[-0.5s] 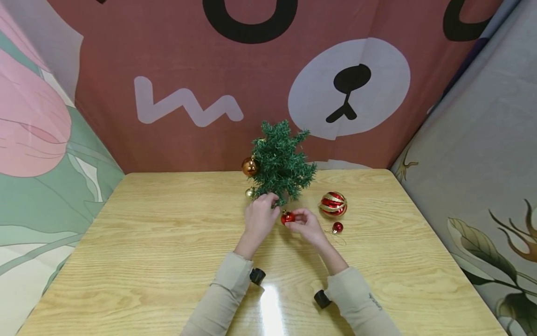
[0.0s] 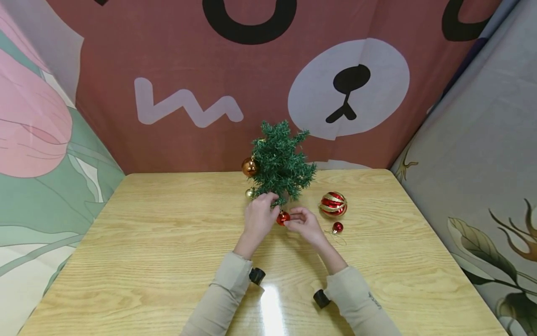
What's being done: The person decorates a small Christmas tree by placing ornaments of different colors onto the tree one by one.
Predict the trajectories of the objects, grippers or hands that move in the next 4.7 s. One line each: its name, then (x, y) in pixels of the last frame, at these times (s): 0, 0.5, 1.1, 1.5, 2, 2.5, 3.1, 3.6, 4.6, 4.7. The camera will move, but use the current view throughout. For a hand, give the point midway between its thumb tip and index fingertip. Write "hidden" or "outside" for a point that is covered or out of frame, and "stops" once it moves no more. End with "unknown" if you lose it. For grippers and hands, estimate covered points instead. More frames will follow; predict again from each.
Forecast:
left hand: (280, 202) (280, 201) (282, 200) (283, 199) (283, 189) (282, 177) (285, 158) (287, 152) (290, 146) (291, 146)
right hand: (291, 218) (291, 219) (294, 224) (300, 224) (308, 227) (320, 227) (338, 227) stops

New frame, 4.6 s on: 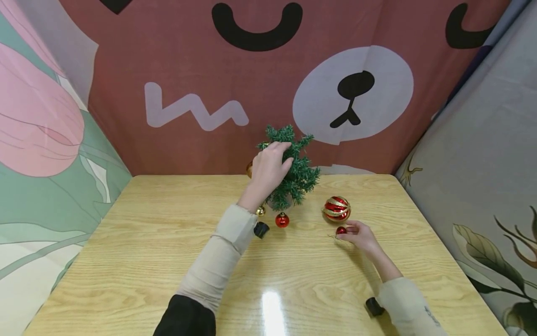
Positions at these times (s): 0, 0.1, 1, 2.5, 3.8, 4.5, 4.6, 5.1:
small dark red ball ornament: (341, 231) (341, 231) (338, 233) (332, 222) (320, 188) (315, 172) (315, 169) (313, 158)
right hand: (344, 231) (344, 231) (344, 234) (336, 221) (322, 188) (317, 170) (317, 167) (315, 156)

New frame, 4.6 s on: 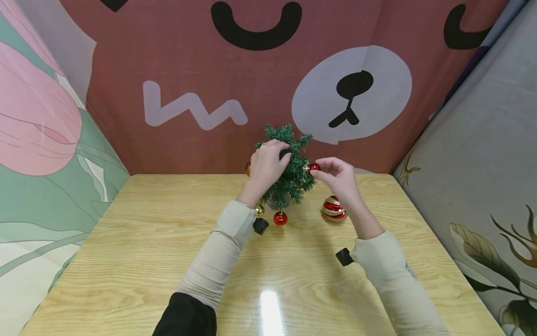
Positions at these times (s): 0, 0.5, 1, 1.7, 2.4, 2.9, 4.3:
small dark red ball ornament: (315, 168) (313, 156) (312, 149) (311, 146) (315, 147) (316, 148) (311, 156)
right hand: (316, 166) (315, 155) (313, 148) (314, 143) (316, 144) (318, 145) (313, 153)

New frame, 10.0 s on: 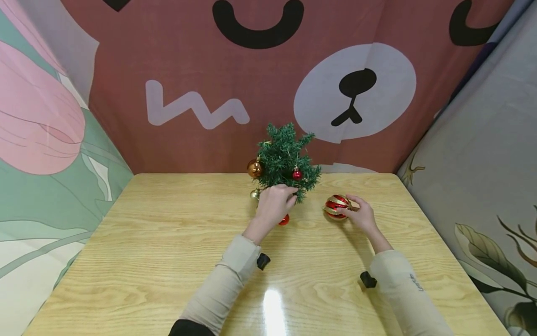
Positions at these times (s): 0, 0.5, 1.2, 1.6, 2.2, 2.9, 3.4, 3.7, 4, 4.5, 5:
large red and gold striped ornament: (337, 207) (338, 208) (340, 208) (340, 207) (339, 204) (333, 203) (331, 200) (330, 198) (329, 193) (325, 195) (326, 197)

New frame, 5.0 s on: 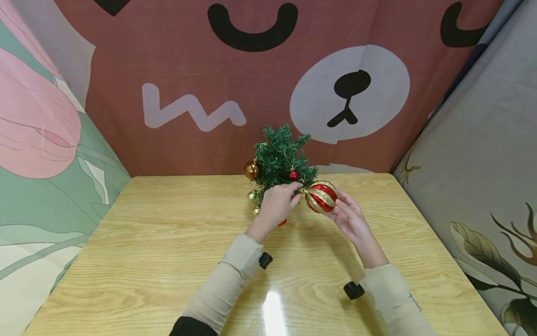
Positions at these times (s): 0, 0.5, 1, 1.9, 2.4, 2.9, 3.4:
large red and gold striped ornament: (321, 197) (323, 200) (323, 204) (319, 204) (318, 205) stops
left hand: (305, 190) (301, 194) (298, 196) stops
right hand: (337, 195) (338, 198) (337, 201) (334, 201) (333, 202) (332, 207) (330, 207)

